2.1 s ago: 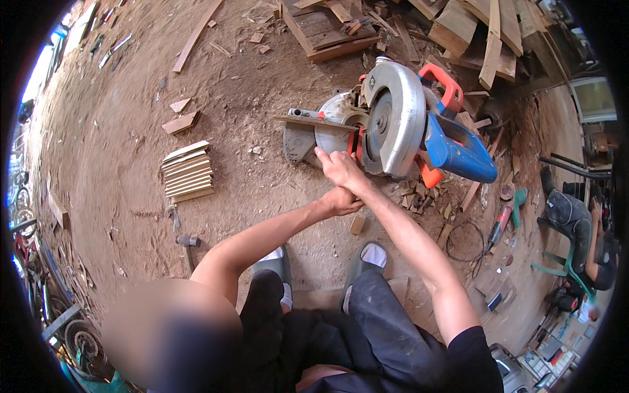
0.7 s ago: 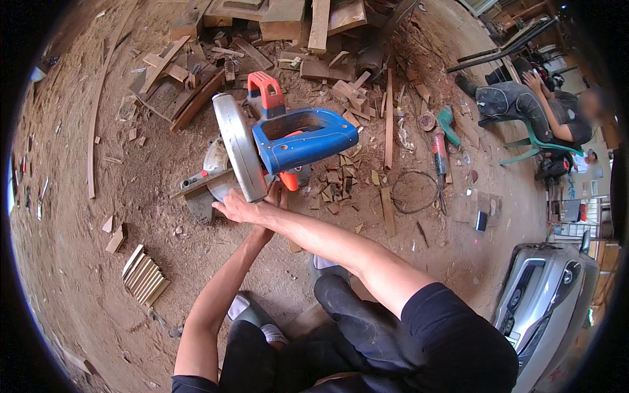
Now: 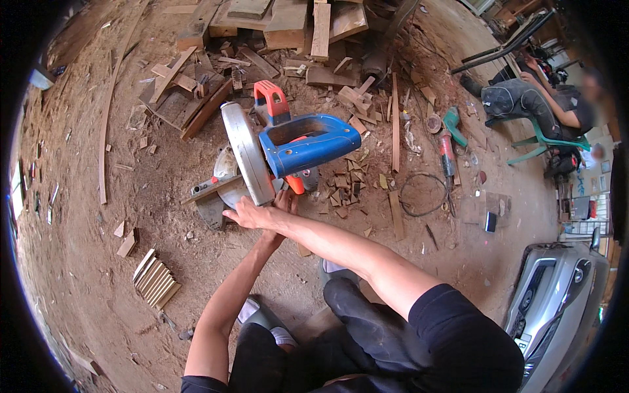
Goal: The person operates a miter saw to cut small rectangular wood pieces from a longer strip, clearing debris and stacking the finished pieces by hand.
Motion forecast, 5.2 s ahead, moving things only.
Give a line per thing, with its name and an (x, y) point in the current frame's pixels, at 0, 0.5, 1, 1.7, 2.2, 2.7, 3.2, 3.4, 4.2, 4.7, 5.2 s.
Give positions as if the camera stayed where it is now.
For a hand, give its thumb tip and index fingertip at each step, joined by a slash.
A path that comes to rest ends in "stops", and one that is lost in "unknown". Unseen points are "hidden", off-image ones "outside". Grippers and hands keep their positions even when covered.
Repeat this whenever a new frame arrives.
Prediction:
right hand: (223, 216)/(237, 212) (222, 221)/(240, 218) (230, 218)/(246, 211) (227, 217)/(234, 196) (236, 216)/(233, 208) (239, 217)/(222, 215) (239, 212)/(225, 204) (230, 214)/(233, 195) (224, 216)/(228, 203) (224, 219)/(251, 221) (224, 231)/(250, 219)

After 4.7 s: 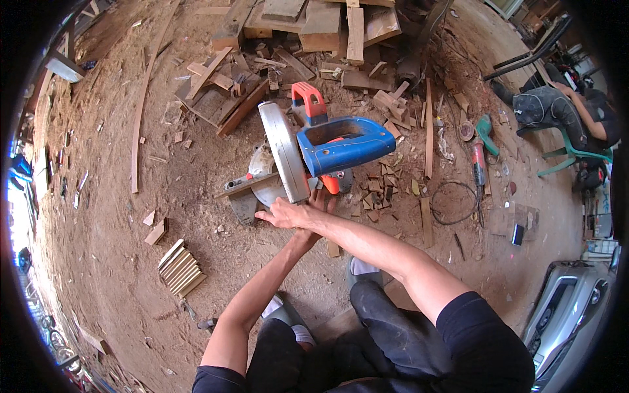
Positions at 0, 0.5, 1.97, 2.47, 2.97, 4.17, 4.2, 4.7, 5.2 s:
left hand: (334, 201)/(327, 190) (331, 206)/(326, 196) (334, 198)/(329, 189) (328, 204)/(323, 193) (298, 202)/(316, 195) (341, 214)/(333, 197) stops
right hand: (255, 215)/(282, 219) (255, 227)/(282, 217) (260, 213)/(273, 213) (255, 215)/(278, 218) (265, 217)/(272, 216) (262, 201)/(277, 211) (262, 201)/(277, 212) (260, 207)/(280, 215) (259, 215)/(281, 219)

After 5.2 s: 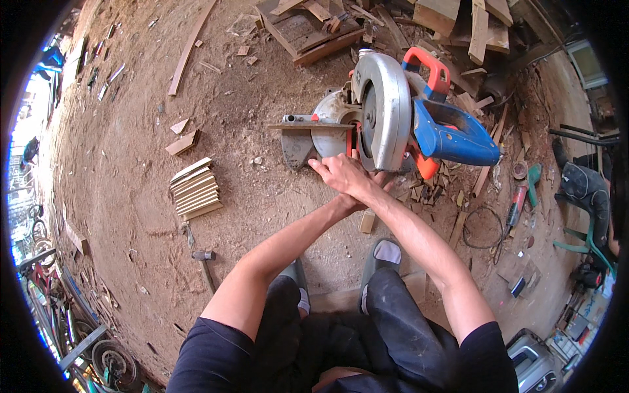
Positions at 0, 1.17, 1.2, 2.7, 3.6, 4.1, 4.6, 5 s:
left hand: (388, 193)/(383, 174) (390, 191)/(383, 174) (390, 191)/(384, 173) (389, 192)/(388, 178) (390, 189)/(384, 170) (386, 198)/(388, 180) (377, 186)/(382, 172) (351, 181)/(358, 167)
right hand: (310, 162)/(328, 174) (312, 156)/(331, 172) (313, 155)/(332, 172) (306, 175)/(332, 178) (311, 164)/(330, 175) (310, 158)/(325, 173) (306, 168)/(324, 176) (351, 206)/(349, 196)

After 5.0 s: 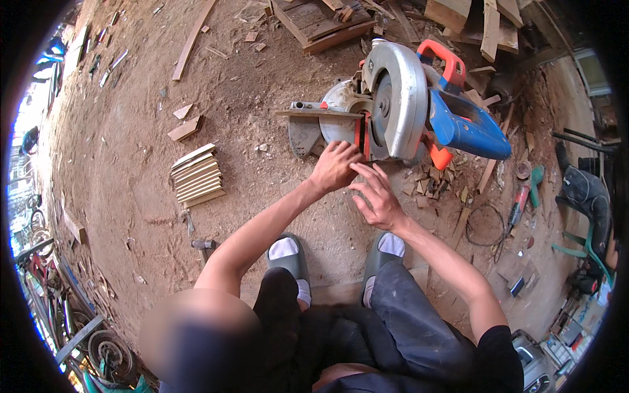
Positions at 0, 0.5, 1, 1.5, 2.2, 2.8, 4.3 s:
left hand: (356, 172)/(363, 158) (362, 153)/(360, 136) (357, 144)/(360, 135) (354, 158)/(353, 152) (372, 196)/(374, 188) (385, 190)/(387, 180) (397, 175)/(391, 174)
right hand: (356, 196)/(355, 187) (363, 204)/(362, 200) (360, 199)/(360, 195) (365, 183)/(369, 181) (348, 165)/(353, 172) (322, 154)/(337, 164) (321, 144)/(335, 162)

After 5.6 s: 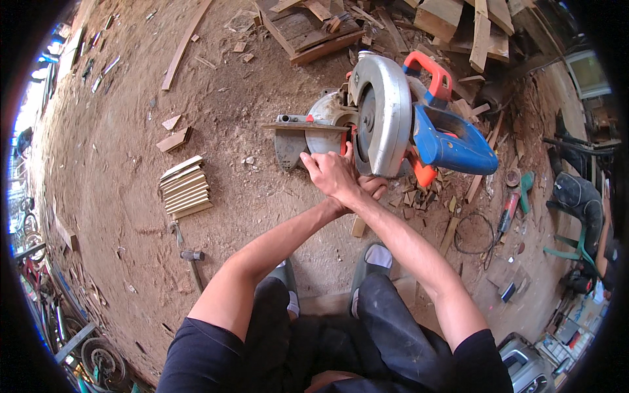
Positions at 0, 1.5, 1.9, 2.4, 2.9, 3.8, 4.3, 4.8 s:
left hand: (379, 194)/(382, 187) (380, 190)/(376, 185) (380, 190)/(376, 183) (381, 188)/(379, 178) (382, 191)/(381, 179) (383, 179)/(381, 161) (382, 184)/(382, 176) (378, 186)/(377, 181)
right hand: (303, 155)/(314, 173) (312, 150)/(323, 165) (309, 152)/(320, 170) (312, 148)/(320, 165) (317, 141)/(323, 158) (306, 162)/(325, 168) (301, 168)/(323, 177) (307, 173)/(322, 174)

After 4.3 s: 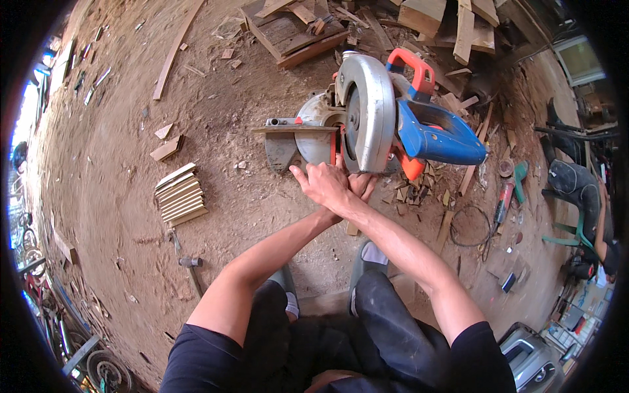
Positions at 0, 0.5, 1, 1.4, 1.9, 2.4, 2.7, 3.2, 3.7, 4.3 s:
small wood offcut: hidden hidden hidden hidden hidden hidden hidden hidden (355, 185) (436, 200)
left hand: (374, 182)/(374, 173) (370, 184)/(369, 179) (357, 198)/(362, 178) (355, 204)/(359, 186) (331, 226)/(331, 222) (323, 169)/(325, 160) (337, 161)/(337, 148) (339, 159)/(338, 149) (344, 188)/(341, 181) (323, 225)/(326, 216)
right hand: (293, 170)/(315, 178) (299, 175)/(314, 176) (325, 164)/(322, 153) (331, 155)/(333, 157) (341, 153)/(351, 140) (338, 157)/(350, 147) (349, 155)/(352, 151) (349, 156)/(356, 149) (358, 171)/(351, 172) (434, 198)/(434, 190)

